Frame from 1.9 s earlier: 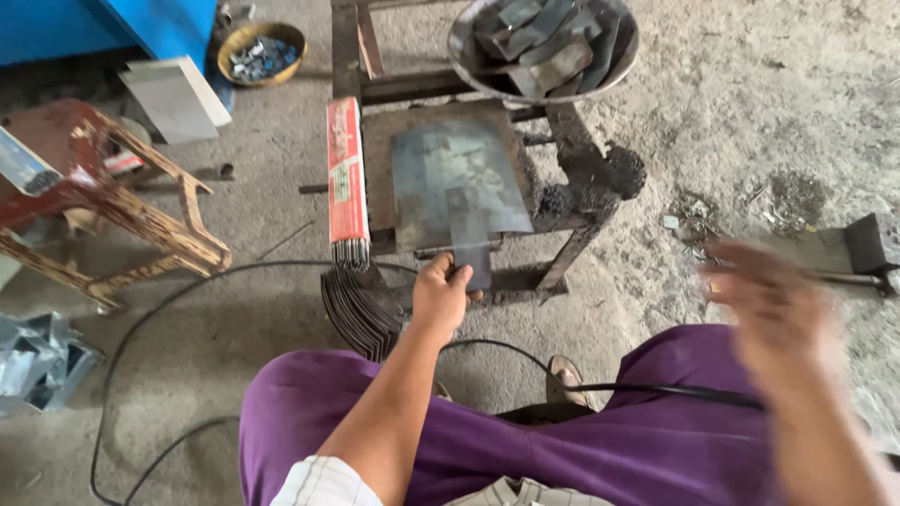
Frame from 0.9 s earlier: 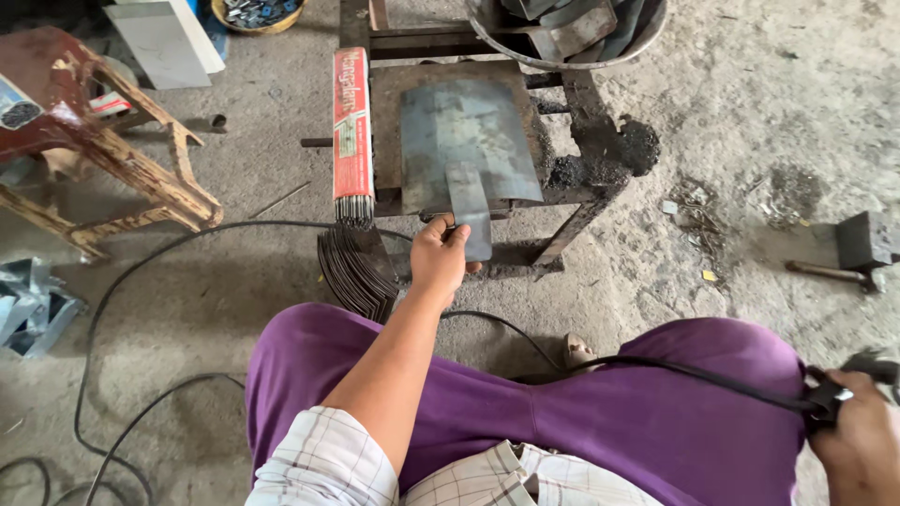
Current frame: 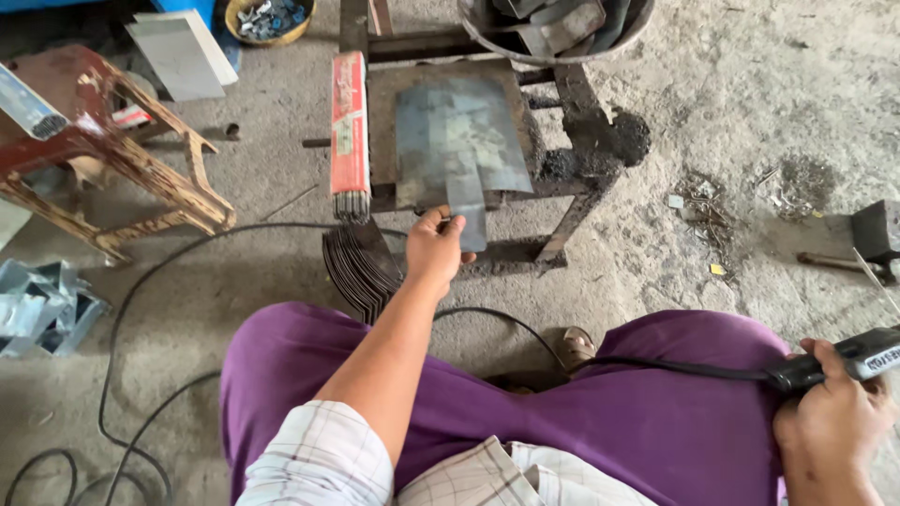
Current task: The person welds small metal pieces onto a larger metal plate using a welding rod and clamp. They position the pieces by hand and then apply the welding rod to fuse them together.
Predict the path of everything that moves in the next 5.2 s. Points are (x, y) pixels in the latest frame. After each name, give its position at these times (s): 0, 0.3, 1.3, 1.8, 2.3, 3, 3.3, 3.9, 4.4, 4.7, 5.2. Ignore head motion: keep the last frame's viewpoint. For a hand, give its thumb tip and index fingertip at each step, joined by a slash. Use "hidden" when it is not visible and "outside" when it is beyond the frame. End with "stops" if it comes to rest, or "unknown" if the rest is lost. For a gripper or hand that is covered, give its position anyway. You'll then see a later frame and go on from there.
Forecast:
black welding electrode holder with rod: (848, 360) (814, 330) (572, 139) (573, 150) (655, 121) (573, 154) (575, 161) (580, 170) (572, 181) stops
right hand: (828, 348)/(829, 348) (836, 315)/(825, 314) (566, 171)/(593, 151) (560, 181)/(587, 171) (750, 114)/(694, 125) (581, 179)/(606, 161) (568, 193)/(597, 164) (571, 198)/(604, 172) (562, 200)/(595, 174) stops

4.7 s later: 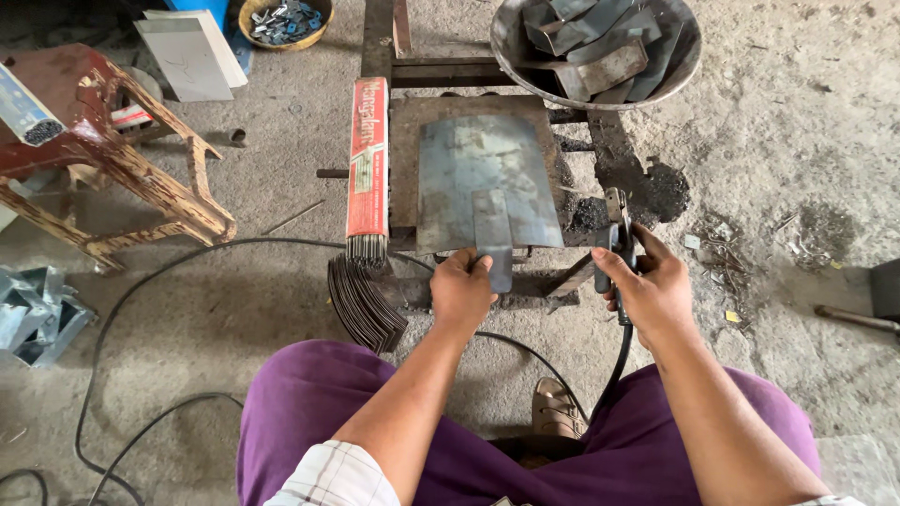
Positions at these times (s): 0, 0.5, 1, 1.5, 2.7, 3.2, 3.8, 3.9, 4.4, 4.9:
black welding electrode holder with rod: (620, 253) (618, 251) (618, 245) (595, 252) (623, 247) (660, 265) (627, 246) (613, 244) (590, 253) (577, 257)
right hand: (597, 254)/(626, 225) (597, 258)/(631, 227) (591, 258)/(630, 223) (565, 276)/(610, 226) (606, 249)/(634, 229) (671, 235)/(666, 247) (606, 250)/(636, 235) (589, 262)/(623, 236) (555, 284)/(604, 231) (547, 291)/(590, 239)

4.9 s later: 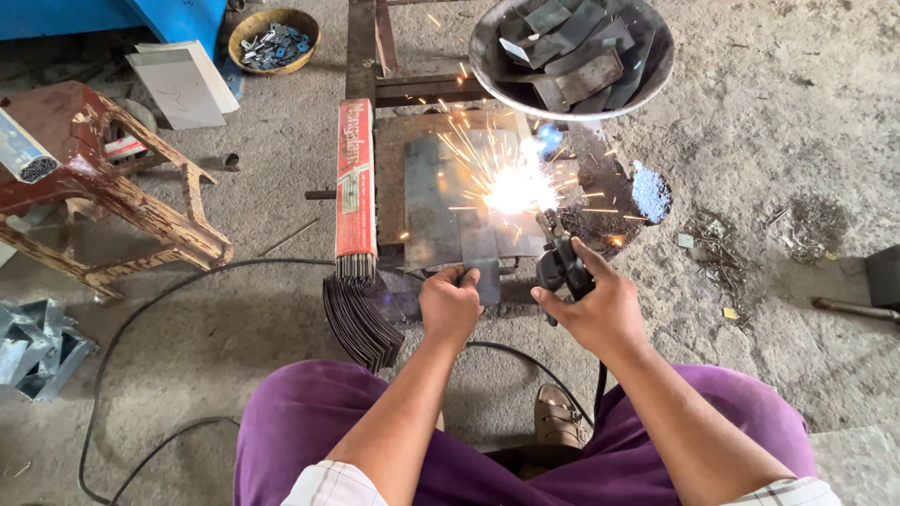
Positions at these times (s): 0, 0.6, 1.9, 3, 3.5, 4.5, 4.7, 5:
black welding electrode holder with rod: (565, 261) (557, 250) (550, 254) (552, 256) (549, 260) (491, 316) (463, 325) (448, 331)
left hand: (476, 270)/(478, 275) (475, 267)/(475, 269) (476, 265)/(476, 268) (477, 265)/(477, 272) (475, 269)/(480, 276) (492, 299)/(479, 303) (493, 305)/(489, 302) (497, 289)/(493, 297)
right hand: (536, 298)/(578, 242) (534, 276)/(565, 237) (526, 280)/(560, 234) (529, 278)/(554, 240) (528, 281)/(555, 238) (509, 350)/(511, 300) (486, 367)/(478, 317) (467, 372)/(457, 329)

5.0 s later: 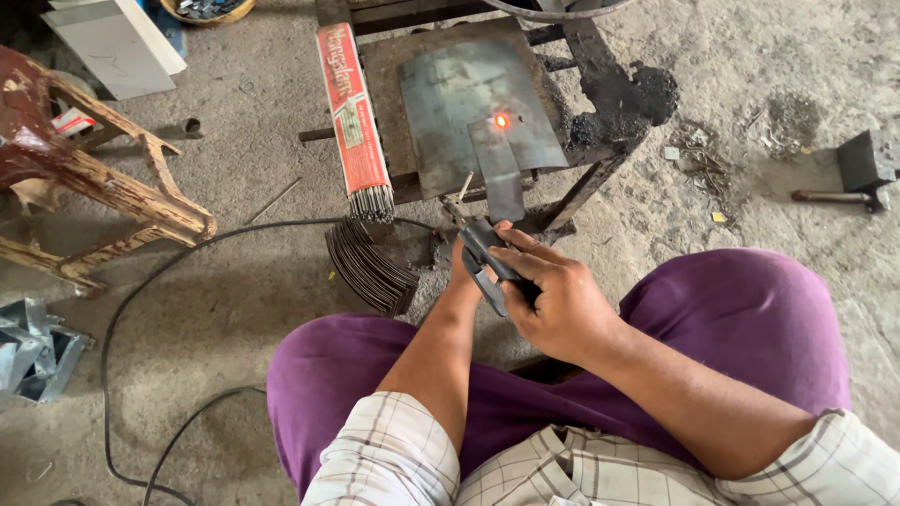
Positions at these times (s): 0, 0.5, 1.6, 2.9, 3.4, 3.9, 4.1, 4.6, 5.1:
small flat metal strip: (496, 169) (496, 169) (496, 169) (496, 169) (496, 169) (496, 169) (496, 169) (490, 176) (524, 158)
black welding electrode holder with rod: (487, 252) (488, 250) (484, 247) (480, 245) (483, 244) (485, 246) (485, 245) (539, 178) (625, 187)
left hand: (507, 223)/(503, 232) (511, 226)/(501, 237) (497, 217)/(505, 219) (478, 221)/(491, 220) (469, 219)/(487, 216) (475, 217)/(490, 216) (479, 216)/(492, 216) (500, 216)/(498, 215) (521, 219)/(502, 223)
right hand: (511, 287)/(495, 247) (505, 282)/(491, 250) (496, 276)/(484, 250) (484, 266)/(484, 246) (487, 265)/(486, 244) (487, 262)/(488, 242) (489, 260)/(490, 243) (537, 225)/(559, 183) (654, 182)/(624, 183)

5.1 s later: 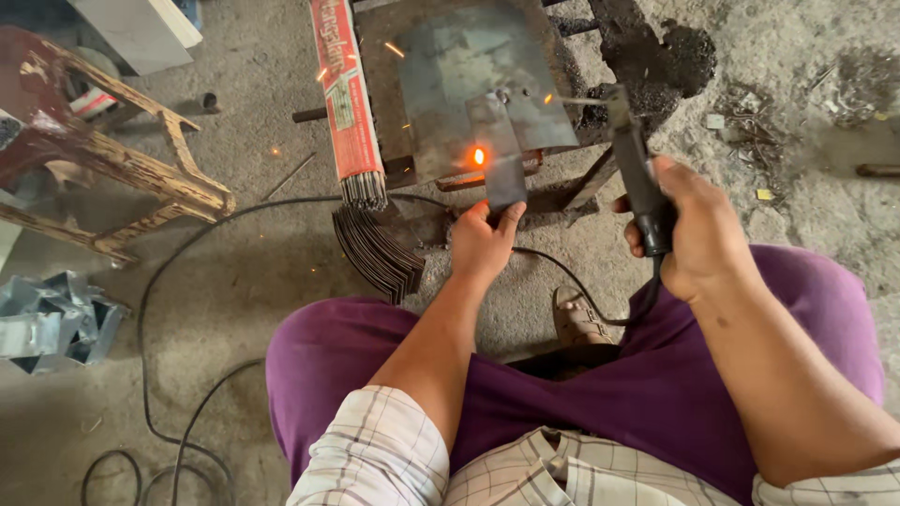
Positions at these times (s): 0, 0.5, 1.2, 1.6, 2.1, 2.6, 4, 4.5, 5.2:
small flat metal strip: (498, 152) (535, 139) (541, 138) (535, 137) (538, 137) (537, 141) stops
black welding electrode holder with rod: (637, 171) (615, 177) (602, 179) (604, 181) (600, 179) (606, 175) (599, 182) (612, 168) (598, 173)
left hand: (523, 203)/(505, 207) (520, 206)/(491, 222) (522, 205)/(494, 219) (521, 204)/(490, 222) (521, 202)/(491, 221) (520, 204)/(487, 225) (522, 203)/(493, 220) (521, 204)/(492, 229) (524, 205)/(494, 221)
right hand: (670, 168)/(638, 166) (608, 206)/(624, 173) (598, 203)/(611, 183) (593, 225)/(624, 162) (593, 219)/(615, 167) (598, 212)/(608, 191) (595, 207)/(605, 185) (598, 198)/(621, 164) (589, 205)/(604, 173)

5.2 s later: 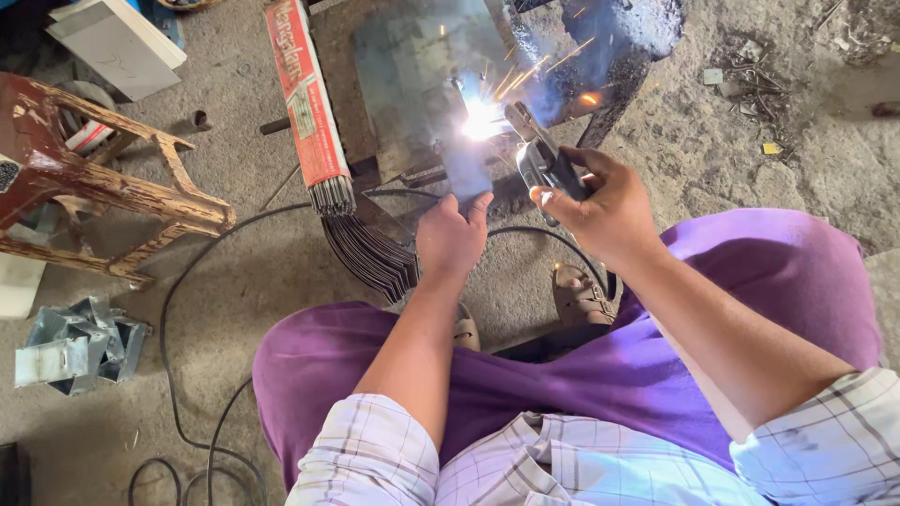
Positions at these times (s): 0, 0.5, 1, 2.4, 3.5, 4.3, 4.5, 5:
small flat metal strip: (460, 146) (460, 145) (462, 147) (445, 140) hidden (401, 129) (401, 129) hidden
black welding electrode holder with rod: (548, 159) (547, 159) (554, 161) (544, 143) (425, 170) (425, 173) (425, 166) (428, 165)
left hand: (489, 195)/(464, 213) (489, 195)/(462, 216) (490, 195)/(464, 217) (494, 190)/(471, 209) (493, 223)/(484, 221) (499, 224)/(486, 227) (497, 227)/(489, 239) (495, 228)/(486, 234)
right hand: (539, 195)/(558, 156) (540, 196)/(560, 158) (537, 198)/(559, 158) (555, 171)/(544, 120) (423, 185)/(419, 150) (425, 183)/(418, 150) (429, 183)/(422, 151) (431, 184)/(426, 157)

